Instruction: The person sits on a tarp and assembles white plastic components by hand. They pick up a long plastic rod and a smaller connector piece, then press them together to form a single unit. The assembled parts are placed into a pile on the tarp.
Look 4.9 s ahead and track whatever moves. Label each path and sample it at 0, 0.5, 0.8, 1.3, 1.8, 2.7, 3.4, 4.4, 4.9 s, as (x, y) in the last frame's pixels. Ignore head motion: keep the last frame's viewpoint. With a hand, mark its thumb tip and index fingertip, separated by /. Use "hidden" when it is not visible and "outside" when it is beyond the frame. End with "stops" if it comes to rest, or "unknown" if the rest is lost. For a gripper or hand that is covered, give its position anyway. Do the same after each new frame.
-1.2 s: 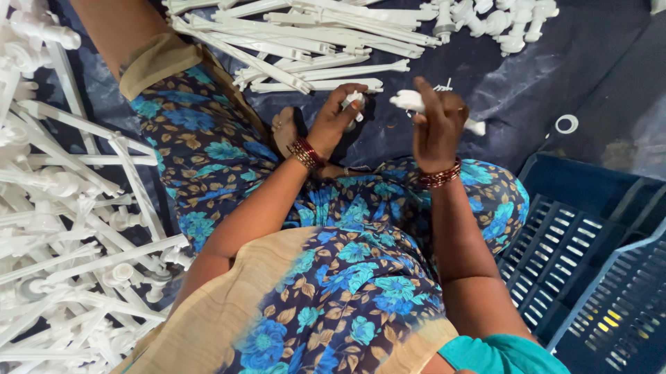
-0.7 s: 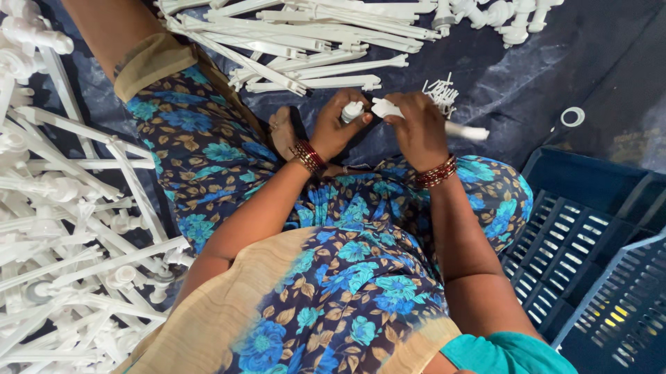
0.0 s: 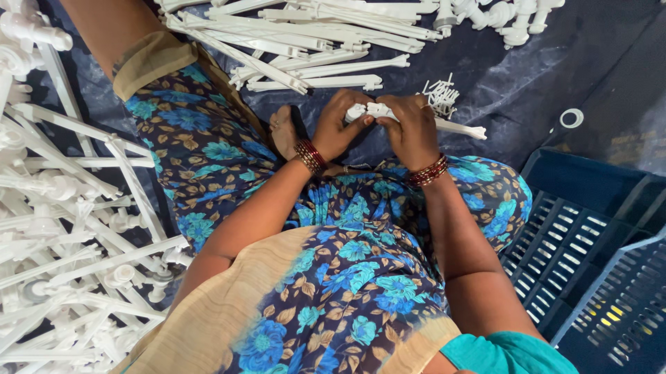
long white plastic rod: (427, 122) (425, 124) (427, 125) (433, 121) (431, 74) (410, 48) (427, 59) (429, 56) (432, 66)
white plastic connector: (355, 112) (355, 112) (355, 113) (359, 114) (341, 98) (337, 106) (347, 113) (349, 110) hidden
left hand: (372, 118)/(368, 103) (368, 116)/(365, 104) (367, 117)/(362, 105) (368, 118)/(366, 105) (345, 94)/(348, 91) (330, 89)/(337, 89) (341, 99)/(347, 99) (345, 99)/(351, 96) (353, 104)/(355, 94)
right hand: (377, 118)/(380, 101) (374, 116)/(374, 101) (377, 117)/(374, 101) (377, 116)/(375, 103) (455, 74)/(481, 62) (406, 97)/(408, 91) (350, 108)/(355, 107) (358, 106)/(360, 112) (364, 110)/(364, 114)

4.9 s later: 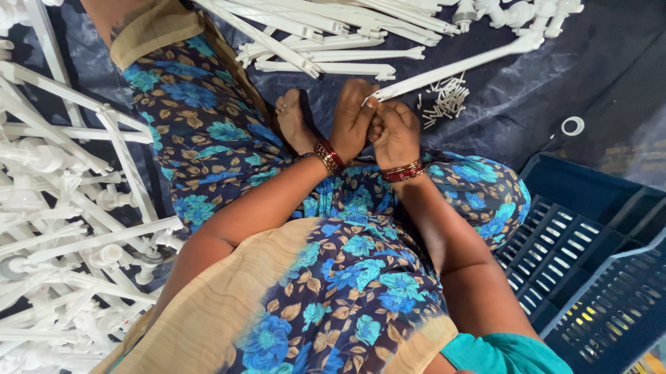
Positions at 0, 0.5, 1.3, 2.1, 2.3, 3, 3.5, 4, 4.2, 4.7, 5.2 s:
long white plastic rod: (458, 68) (431, 122) (430, 134) (85, 197) hidden hidden hidden hidden hidden hidden hidden
long white plastic rod: hidden hidden (357, 6) (357, 6) outside outside outside outside outside (433, 47) (564, 43)
left hand: (373, 99)/(375, 89) (372, 93)/(372, 89) (392, 98)/(382, 81) (345, 55)/(350, 53) (345, 54)/(350, 54) (344, 49)/(352, 51) (372, 37)/(377, 44) (374, 36)/(377, 49) (368, 29)/(374, 43) (387, 42)/(393, 51) (384, 54)/(384, 50)
right hand: (382, 106)/(381, 110) (367, 115)/(386, 89) (379, 97)/(379, 96) (420, 87)/(428, 57) outside outside outside outside outside (443, 71)/(449, 47) (520, 79)/(542, 42)

